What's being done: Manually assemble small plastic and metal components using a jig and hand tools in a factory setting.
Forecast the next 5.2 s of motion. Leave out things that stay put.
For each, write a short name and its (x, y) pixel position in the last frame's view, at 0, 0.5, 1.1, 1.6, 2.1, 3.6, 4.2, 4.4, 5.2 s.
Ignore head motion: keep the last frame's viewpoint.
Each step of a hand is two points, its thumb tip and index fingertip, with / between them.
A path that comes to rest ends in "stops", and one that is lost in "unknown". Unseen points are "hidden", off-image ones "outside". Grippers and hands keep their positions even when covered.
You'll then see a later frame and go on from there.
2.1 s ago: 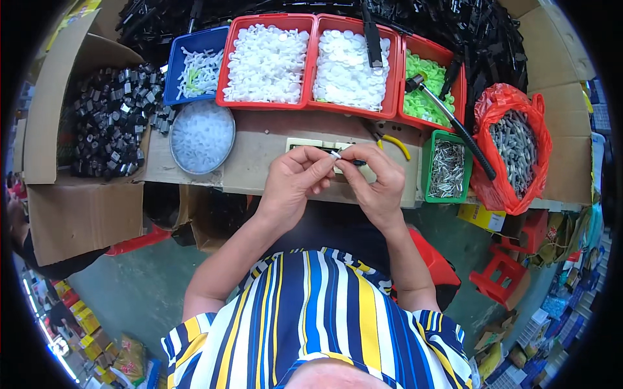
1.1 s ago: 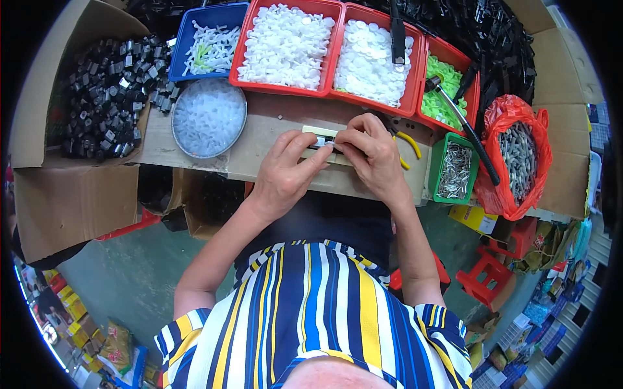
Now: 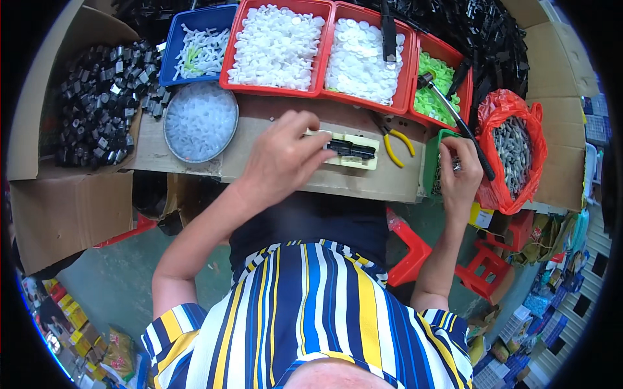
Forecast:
white plastic disc gear: hidden hidden (382, 99) (376, 120) (373, 126) (328, 146) (327, 147) hidden hidden
small metal pin: hidden hidden (397, 132) (378, 125) (373, 127) (329, 146) hidden hidden hidden
left hand: (324, 155)/(325, 137) (370, 84)/(371, 75) (377, 97)/(375, 95) (367, 121)/(369, 116) (360, 133)/(364, 126) (313, 169)/(324, 152) (322, 168)/(331, 157) (347, 144)/(353, 137) (400, 85)/(399, 84)
right hand: (444, 147)/(447, 142) (445, 154)/(447, 152) (405, 137)/(408, 131) (382, 133)/(387, 126) (372, 135)/(376, 128) (338, 150)/(342, 147) (396, 149)/(401, 138) (448, 158)/(453, 151) (432, 146)/(434, 150)

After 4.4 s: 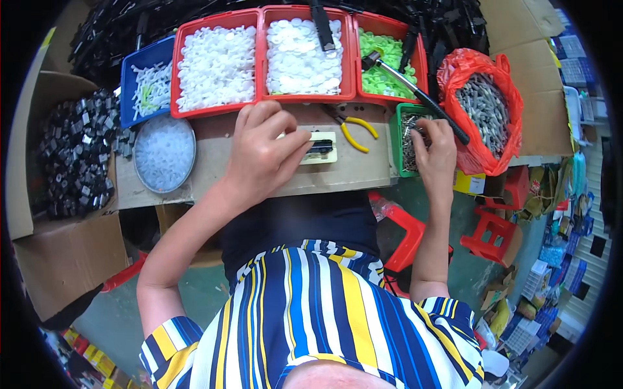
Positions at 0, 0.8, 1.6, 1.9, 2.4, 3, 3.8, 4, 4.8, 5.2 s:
green plastic gear: hidden hidden (343, 126) (336, 136) (354, 146) (359, 160) (353, 159) (348, 157) (320, 158) (306, 157)
small metal pin: hidden hidden hidden hidden hidden (370, 158) (359, 161) (354, 160) (320, 157) (305, 155)
left hand: (302, 145)/(306, 136) (350, 73)/(349, 72) (337, 124)/(339, 116) (331, 135)/(332, 124) (347, 145)/(348, 135) (348, 154)/(356, 149) (343, 159)/(346, 150) (338, 154)/(341, 147) (321, 166)/(325, 147) (307, 167)/(306, 144)
right hand: (416, 133)/(420, 126) (398, 126)/(401, 129) (398, 125)/(399, 128) (400, 127)/(398, 124) (419, 129)/(423, 130) (372, 158)/(376, 153) (363, 165)/(372, 159) (355, 165)/(365, 158) (327, 162)/(330, 156) (314, 159)/(317, 153)

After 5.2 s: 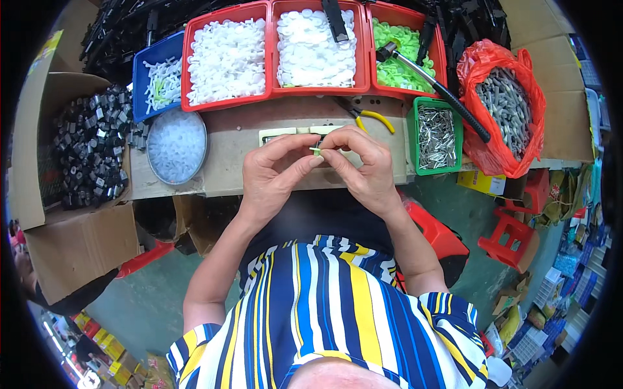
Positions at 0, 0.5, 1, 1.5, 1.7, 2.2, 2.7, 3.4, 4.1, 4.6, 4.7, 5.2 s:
green plastic gear: (316, 151) (313, 146) (310, 142) (307, 139) (305, 137) (304, 139) (303, 142) stops
left hand: (318, 161)/(317, 137) (309, 152)/(311, 142) (275, 133)/(274, 125) (297, 125)/(297, 102) (289, 130)/(289, 111) (295, 164)/(290, 143) (294, 168)/(296, 152) (292, 169)/(305, 149) (295, 163)/(301, 148) (282, 154)/(283, 136) (250, 134)/(247, 117) (180, 69)/(176, 64)
right hand: (324, 153)/(328, 147) (321, 158)/(321, 150) (308, 160)/(316, 157) (323, 144)/(328, 142) (315, 148)/(320, 144) (331, 151)/(331, 145) (318, 146)/(317, 141) (320, 147)/(317, 137) (367, 127)/(362, 116) (497, 109)/(500, 98) (497, 108)/(498, 96) (506, 113)/(508, 106)

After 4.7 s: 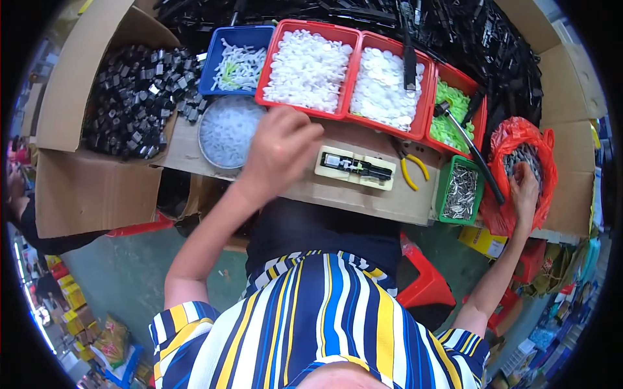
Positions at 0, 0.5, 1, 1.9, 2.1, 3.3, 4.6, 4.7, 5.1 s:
white plastic plunger lever: hidden hidden hidden (240, 48) (228, 50) (303, 137) (335, 170) stops
gray plastic tube: hidden hidden hidden (510, 170) (508, 169) (357, 152) (360, 173) (357, 176) (350, 173)
left hand: (312, 144)/(315, 128) (253, 59)/(250, 53) (250, 51)/(247, 48) (239, 54)/(232, 47) (232, 60)/(228, 55) (284, 142)/(286, 131) (318, 169)/(323, 160) (321, 167)/(327, 163) (326, 163)/(330, 166)
right hand: (515, 177)/(519, 167) (522, 183)/(525, 177) (518, 181)/(522, 177) (511, 174)/(516, 170) (509, 173)/(513, 170) (367, 162)/(373, 148) (368, 182)/(374, 169) (368, 185)/(373, 172) (363, 189)/(369, 172)

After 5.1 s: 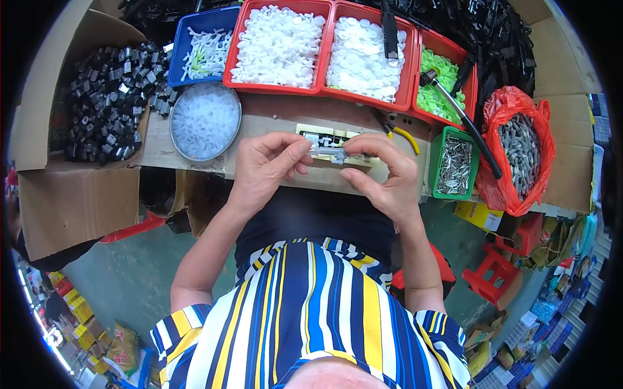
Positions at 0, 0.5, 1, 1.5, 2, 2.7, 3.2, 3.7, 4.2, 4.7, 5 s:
white plastic plunger lever: (313, 151) (349, 152) (344, 144) (346, 145) (345, 143) (343, 144) (343, 144) (344, 145) (370, 146) (380, 93) (390, 91)
gray plastic tube: (331, 152) (368, 158) (360, 147) (362, 148) (362, 147) (362, 151) (367, 150) (362, 151) (383, 150) (389, 103) (401, 100)
left hand: (304, 143)/(310, 146) (342, 157)/(339, 144) (336, 150)/(336, 134) (338, 152)/(340, 136) (330, 154)/(332, 137) stops
right hand: (347, 169)/(352, 150) (368, 177)/(375, 154) (367, 164)/(373, 146) (368, 163)/(373, 144) (368, 164)/(374, 146) (370, 162)/(375, 150) (378, 153)/(377, 148) (374, 155)/(372, 147) (393, 152)/(389, 146) (397, 110)/(396, 103) (397, 124)/(399, 120)

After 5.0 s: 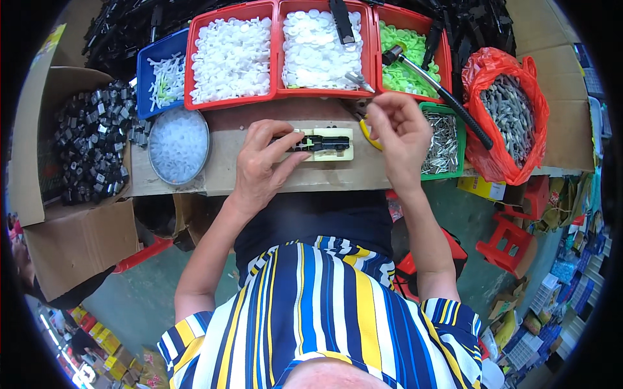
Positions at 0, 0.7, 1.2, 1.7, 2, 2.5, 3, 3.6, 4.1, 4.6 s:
white plastic plunger lever: (352, 78) (352, 78) (352, 78) (352, 78) (352, 78) (352, 78) (352, 78) (352, 78) (354, 80) (320, 139)
gray plastic tube: (365, 86) (365, 86) (365, 86) (365, 86) (365, 86) (365, 86) (365, 86) (365, 86) (364, 84) (337, 141)
left hand: (300, 153)/(300, 137) (300, 155)/(299, 143) (315, 166)/(310, 134) (303, 161)/(301, 138) (300, 162)/(296, 135) (299, 169)/(302, 152) (293, 169)/(306, 152) (290, 169)/(304, 151) (298, 169)/(306, 152) (291, 171)/(304, 152)
right hand: (365, 111)/(367, 107) (323, 145)/(325, 140) (318, 154)/(317, 145) (313, 156)/(314, 147) (321, 149)/(321, 141) (322, 148)/(319, 142) (322, 149)/(322, 141) (354, 119)/(358, 106) (368, 93)/(373, 85) (363, 161)/(349, 144)

